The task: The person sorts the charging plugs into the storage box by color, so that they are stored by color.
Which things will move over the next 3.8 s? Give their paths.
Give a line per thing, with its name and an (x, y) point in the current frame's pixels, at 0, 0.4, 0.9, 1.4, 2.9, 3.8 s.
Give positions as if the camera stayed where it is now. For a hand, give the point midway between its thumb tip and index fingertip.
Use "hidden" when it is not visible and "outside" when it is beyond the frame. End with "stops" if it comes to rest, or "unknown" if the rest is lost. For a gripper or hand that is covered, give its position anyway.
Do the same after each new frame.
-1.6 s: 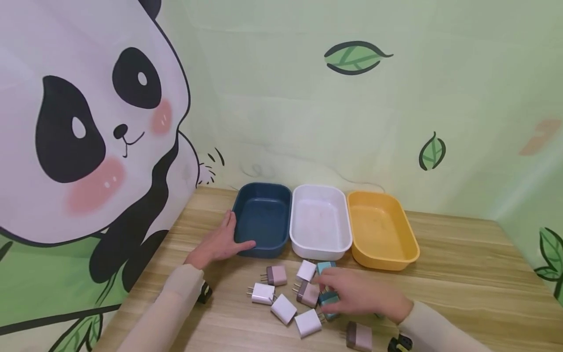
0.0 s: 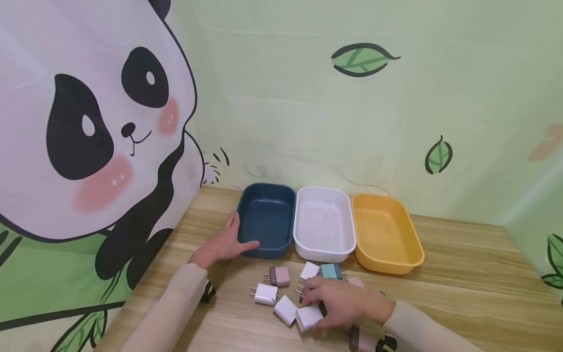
white charging plug: (309, 317) (308, 297) (306, 262) (299, 242) (279, 227) (277, 224)
right hand: (303, 307) (302, 289) (300, 258) (291, 239) (276, 223) (274, 220)

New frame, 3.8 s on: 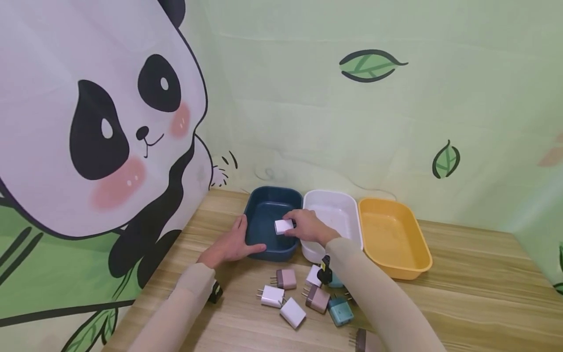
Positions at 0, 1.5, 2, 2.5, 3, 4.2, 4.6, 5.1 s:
white charging plug: (314, 276) (314, 276) (314, 276) (315, 278) (315, 279) (307, 280) (306, 275) (305, 261)
right hand: (280, 222) (315, 235) (312, 261) (310, 269) (309, 270) (301, 271) (300, 266) (300, 254)

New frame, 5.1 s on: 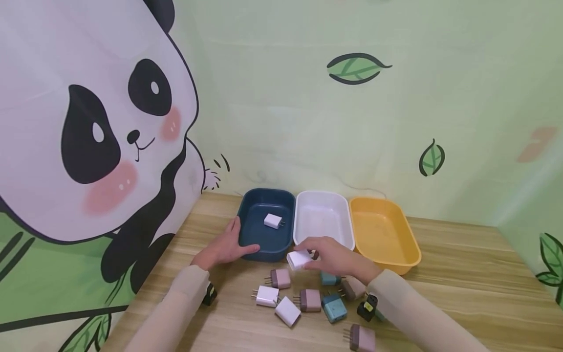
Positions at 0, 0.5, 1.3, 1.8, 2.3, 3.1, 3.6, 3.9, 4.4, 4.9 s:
white charging plug: (299, 259) (299, 241) (287, 233) (276, 232) (275, 230) (263, 236) stops
right hand: (294, 253) (294, 237) (284, 229) (275, 229) (275, 226) (267, 218) (279, 223) (291, 230) (300, 254) (294, 277)

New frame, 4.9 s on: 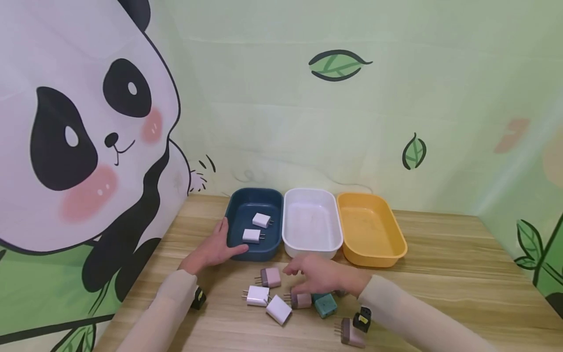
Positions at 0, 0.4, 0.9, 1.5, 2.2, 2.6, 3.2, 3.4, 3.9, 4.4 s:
white charging plug: (279, 309) (279, 309) (278, 311) (278, 310) (283, 303) (286, 294) (283, 266) (282, 259) (279, 243) (277, 233)
right hand: (284, 275) (277, 291) (275, 298) (274, 300) (278, 294) (282, 285) (279, 260) (276, 255) (274, 240) (273, 229)

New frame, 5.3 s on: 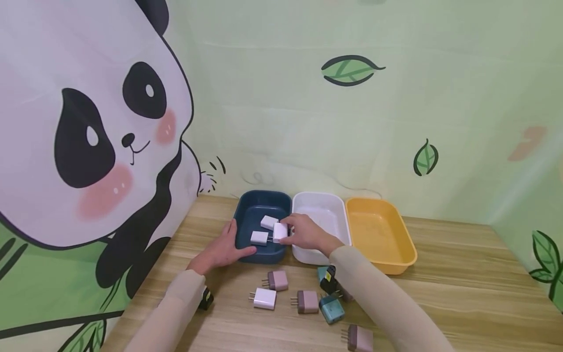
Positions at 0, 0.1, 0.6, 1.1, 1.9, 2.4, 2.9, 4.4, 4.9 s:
white charging plug: (280, 233) (279, 233) (279, 234) (276, 242) (272, 244) stops
right hand: (276, 230) (276, 229) (275, 230) (277, 228) (278, 243) (272, 269) (265, 284) (263, 294) (267, 291)

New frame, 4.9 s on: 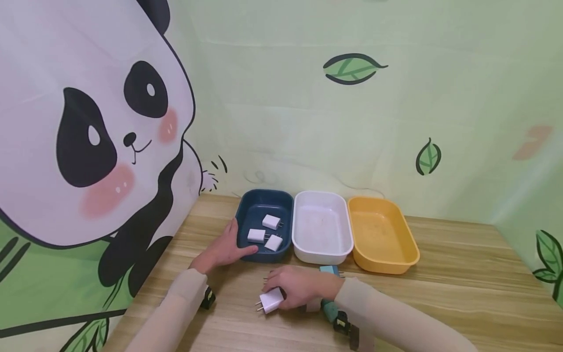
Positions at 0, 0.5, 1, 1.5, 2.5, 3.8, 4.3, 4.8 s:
white charging plug: (272, 300) (282, 294) (292, 280) (298, 259) (290, 239) (275, 239) (271, 241) (268, 243)
right hand: (269, 290) (278, 285) (288, 271) (293, 253) (285, 233) (273, 233) (269, 237) (267, 237)

